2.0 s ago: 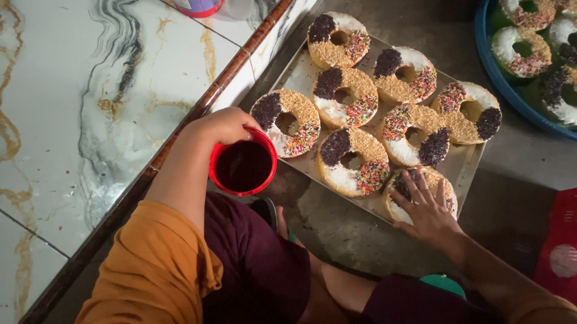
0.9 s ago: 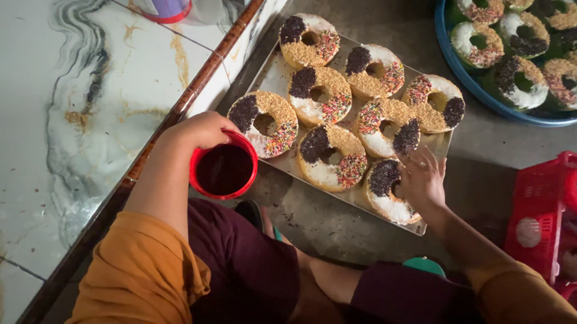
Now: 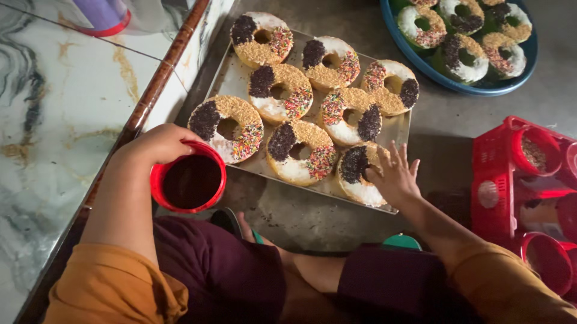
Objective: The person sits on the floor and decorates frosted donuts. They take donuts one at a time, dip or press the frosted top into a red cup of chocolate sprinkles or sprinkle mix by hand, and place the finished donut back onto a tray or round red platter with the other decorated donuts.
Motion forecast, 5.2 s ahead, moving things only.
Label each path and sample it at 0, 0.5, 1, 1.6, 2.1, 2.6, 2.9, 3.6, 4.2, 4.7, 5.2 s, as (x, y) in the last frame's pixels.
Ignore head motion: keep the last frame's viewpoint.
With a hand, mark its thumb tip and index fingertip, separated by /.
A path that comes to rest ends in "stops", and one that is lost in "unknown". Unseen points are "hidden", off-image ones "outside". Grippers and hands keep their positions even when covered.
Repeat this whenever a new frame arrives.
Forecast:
red tub of chocolate sprinkles: (188, 177) (185, 179) (179, 181) (177, 182) (177, 183) (176, 183) (176, 184) (174, 185) (173, 186) (168, 183) (150, 186)
left hand: (192, 153)/(202, 146) (189, 155)/(200, 148) (184, 157)/(194, 151) (183, 158)/(193, 152) (183, 157)/(192, 151) (183, 158)/(192, 153) (183, 160)/(193, 155) (181, 160)/(191, 155) (180, 161)/(189, 156) (177, 159)/(187, 152) (163, 158)/(173, 150)
right hand: (368, 171)/(380, 146) (370, 155)/(371, 151) (360, 176)/(374, 151) (355, 174)/(365, 147) (359, 173)/(370, 146) (372, 175)/(385, 150) (365, 179)/(383, 154) (373, 177)/(397, 163) (363, 173)/(388, 153) (378, 171)/(381, 158) (365, 209)/(371, 171)

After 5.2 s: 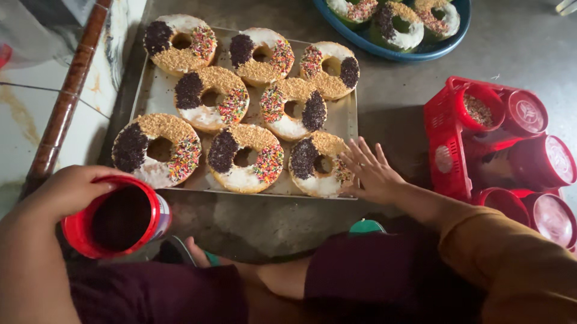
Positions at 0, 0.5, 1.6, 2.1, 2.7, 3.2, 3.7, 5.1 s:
red tub of chocolate sprinkles: (114, 217) (112, 218) (116, 216) (116, 216) (117, 216) (119, 215) (121, 214) (129, 211)
left hand: (121, 185)/(132, 174) (118, 186)/(129, 178) (125, 184)/(136, 174) (126, 184)/(137, 175) (127, 185)/(136, 177) (128, 184)/(137, 174) (129, 185)/(138, 175) (137, 182)/(147, 175)
right hand: (343, 191)/(341, 151) (343, 203)/(336, 164) (335, 210)/(335, 166) (337, 204)/(342, 161) (346, 187)/(354, 150) (345, 207)/(343, 168) (344, 199)/(339, 159) (341, 206)/(335, 163)

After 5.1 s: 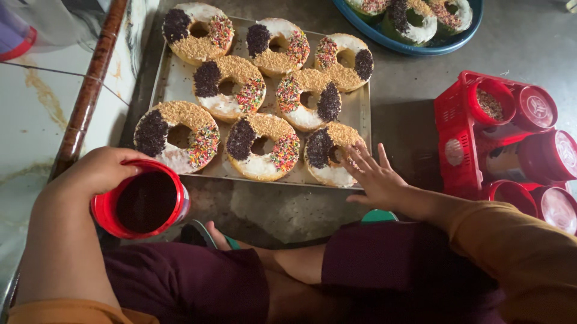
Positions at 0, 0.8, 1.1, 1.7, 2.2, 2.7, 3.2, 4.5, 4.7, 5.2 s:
red tub of chocolate sprinkles: (140, 199) (157, 188) (138, 198) stops
left hand: (144, 172)/(154, 165) (151, 125)/(152, 108) (209, 105)/(199, 86) (228, 143)/(217, 154) (234, 144)/(231, 145) (238, 146)/(236, 147) (241, 149)/(231, 150) (229, 160)/(223, 159) (227, 157)/(227, 158) (224, 154)/(227, 148)
right hand: (345, 200)/(340, 157) (357, 129)/(355, 121) (332, 126)/(344, 106) (301, 143)/(328, 120) (300, 144)/(331, 119) (302, 144)/(327, 118) (324, 148)/(320, 117) (320, 161)/(312, 131) (324, 132)/(323, 128) (365, 123)/(369, 123)

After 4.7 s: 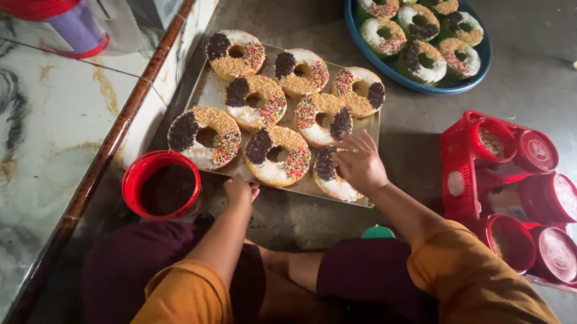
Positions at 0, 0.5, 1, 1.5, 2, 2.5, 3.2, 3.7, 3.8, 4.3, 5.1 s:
metal tray of decorated donuts: (279, 120) (279, 120) (279, 120) (278, 120) (283, 118) (287, 116) (297, 115) (296, 115) (295, 116) (296, 114) (359, 102)
left hand: (239, 171)/(239, 173) (237, 168)/(241, 163) (238, 167)/(234, 165) (234, 171)/(225, 168) (236, 163)/(231, 158) (235, 162)/(223, 148) (243, 157)/(228, 141) (244, 158)/(232, 143) (243, 158)/(232, 144) (243, 158)/(229, 141) (290, 141)/(282, 125)
right hand: (335, 158)/(334, 154) (375, 154)/(379, 154) (374, 156)/(369, 153) (363, 160)/(362, 161) (370, 154)/(368, 155) (377, 158)/(371, 158) (388, 157)/(385, 157) (387, 156)/(382, 157) (387, 158)/(382, 157) (383, 157)/(380, 157) (463, 164)/(455, 159)

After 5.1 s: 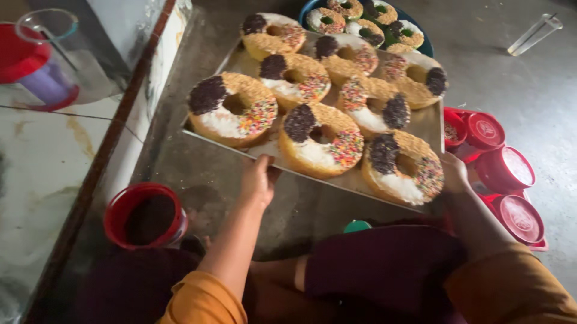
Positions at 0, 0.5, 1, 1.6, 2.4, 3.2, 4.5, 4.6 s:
metal tray of decorated donuts: (325, 110) (445, 155) (489, 201) (504, 187) (487, 161) hidden hidden hidden
left hand: (269, 157)/(259, 143) (367, 162)/(365, 143) (400, 170)/(403, 168) (391, 162)/(385, 155) (84, 209)/(75, 168) (155, 190)/(143, 185) (109, 202)/(110, 197) (16, 255)/outside
right hand: (432, 152)/(424, 148) (528, 250)/(521, 242) (551, 313)/(542, 302) (490, 247)/(474, 235) (345, 192)/(322, 193) (223, 208)/(190, 228) (207, 199)/(179, 216) (203, 200)/(176, 217)

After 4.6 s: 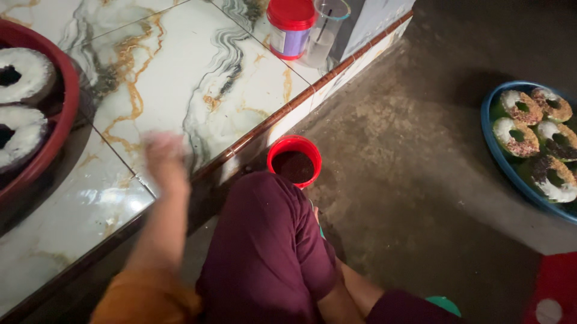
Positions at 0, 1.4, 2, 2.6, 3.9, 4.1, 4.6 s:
round red platter of white-frosted donuts: (27, 112) (44, 127) (122, 119) (124, 120) (129, 157) (124, 164) (156, 155)
left hand: (175, 135)/(166, 132) (141, 192)/(137, 192) (213, 200)/(209, 196) (55, 221)/(59, 214) (2, 234)/(32, 211) (18, 239)/(21, 221) (51, 249)/(42, 198)
right hand: (293, 187)/(266, 184) (320, 198)/(301, 192) (303, 181)/(289, 174) (306, 186)/(297, 176) (247, 196)/(242, 189) (257, 199)/(250, 192) (343, 235)/(334, 219)

